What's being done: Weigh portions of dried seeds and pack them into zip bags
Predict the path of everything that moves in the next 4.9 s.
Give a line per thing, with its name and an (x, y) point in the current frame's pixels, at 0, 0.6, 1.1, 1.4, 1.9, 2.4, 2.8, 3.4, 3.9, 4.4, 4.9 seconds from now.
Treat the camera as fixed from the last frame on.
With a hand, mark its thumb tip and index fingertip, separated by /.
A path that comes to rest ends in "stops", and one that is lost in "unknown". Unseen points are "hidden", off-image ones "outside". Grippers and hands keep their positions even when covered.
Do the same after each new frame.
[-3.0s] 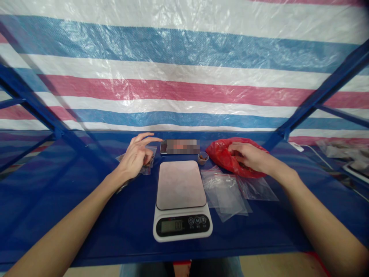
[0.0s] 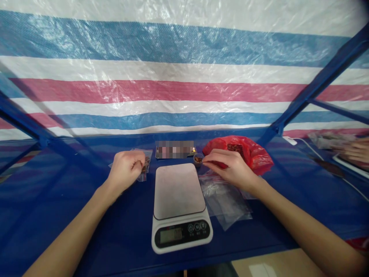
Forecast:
left hand: (136, 163)/(138, 171) (131, 164)/(132, 172) (133, 167)/(133, 174) (131, 166)/(132, 174) (123, 161)/(124, 169) (124, 162)/(126, 169) (129, 164)/(131, 172) (129, 165)/(132, 172) (129, 162)/(132, 170) (132, 165)/(134, 173) (133, 165)/(135, 174)
right hand: (205, 163)/(202, 165) (232, 146)/(227, 149) (235, 152)/(219, 148) (234, 151)/(223, 148) (239, 150)/(227, 150) (240, 153)/(229, 153) (237, 152)/(227, 151) (235, 146)/(232, 150) (229, 139)/(227, 140) (200, 156)/(200, 158) (200, 156)/(198, 160)

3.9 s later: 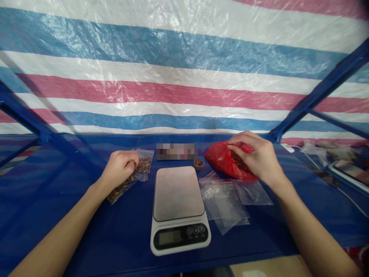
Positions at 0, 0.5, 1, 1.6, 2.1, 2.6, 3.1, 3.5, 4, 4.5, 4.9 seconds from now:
right hand: (230, 145)/(228, 146) (201, 160)/(201, 161) (201, 160)/(198, 164) (210, 154)/(201, 156) (205, 159)/(200, 157) (202, 160)/(198, 160) (238, 159)/(227, 157) (235, 155)/(226, 155) unknown

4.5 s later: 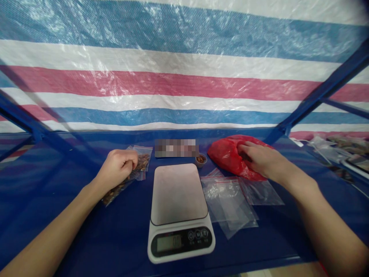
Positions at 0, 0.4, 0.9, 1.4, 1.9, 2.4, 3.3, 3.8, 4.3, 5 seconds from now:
right hand: (245, 156)/(236, 155) (243, 156)/(237, 157) (240, 145)/(237, 145) (202, 160)/(198, 163) (202, 156)/(194, 158) (204, 153)/(196, 148) (199, 158)/(198, 160) (202, 154)/(201, 157) (201, 159)/(200, 161) (206, 154)/(202, 161)

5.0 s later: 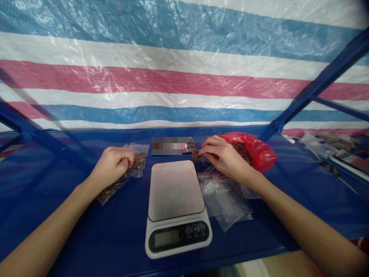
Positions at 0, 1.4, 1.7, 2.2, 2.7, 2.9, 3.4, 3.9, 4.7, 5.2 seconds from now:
small clear plastic cup: (196, 155) (196, 155) (196, 155) (196, 155) (198, 153) (181, 174) (180, 179) stops
right hand: (203, 151)/(198, 157) (227, 212)/(214, 222) (222, 249)/(216, 260) (207, 165)/(197, 150) (193, 160)/(187, 139) (178, 182)/(168, 157) (215, 155)/(212, 149) (210, 184)/(211, 176) (237, 146)/(230, 145) (235, 144)/(229, 147)

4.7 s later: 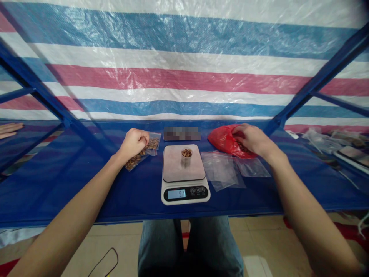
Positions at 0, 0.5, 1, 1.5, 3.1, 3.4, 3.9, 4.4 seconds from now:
right hand: (237, 136)/(231, 135) (235, 134)/(230, 137) (194, 140)/(192, 142) (183, 152)/(182, 153) unknown

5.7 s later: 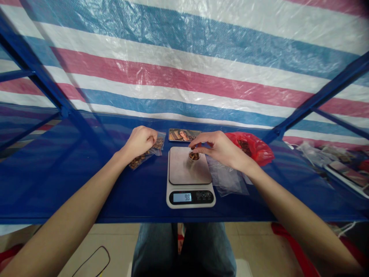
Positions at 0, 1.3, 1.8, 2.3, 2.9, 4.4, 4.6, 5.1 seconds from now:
empty clear zip bag: (227, 177) (227, 177) (227, 177) (227, 177) (227, 177) (213, 124) (206, 112) (202, 102)
left hand: (150, 141)/(152, 146) (150, 140)/(153, 146) (150, 140)/(152, 146) (150, 140)/(152, 146) (150, 140)/(152, 146) (218, 129)/(220, 109) (214, 121)/(215, 117) (192, 108)/(199, 109)
right hand: (192, 150)/(189, 150) (196, 147)/(193, 149) (201, 150)/(198, 151) (196, 153)/(195, 155) (221, 141)/(217, 141) (224, 116)/(219, 120) (208, 107)/(201, 111) (203, 107)/(191, 109)

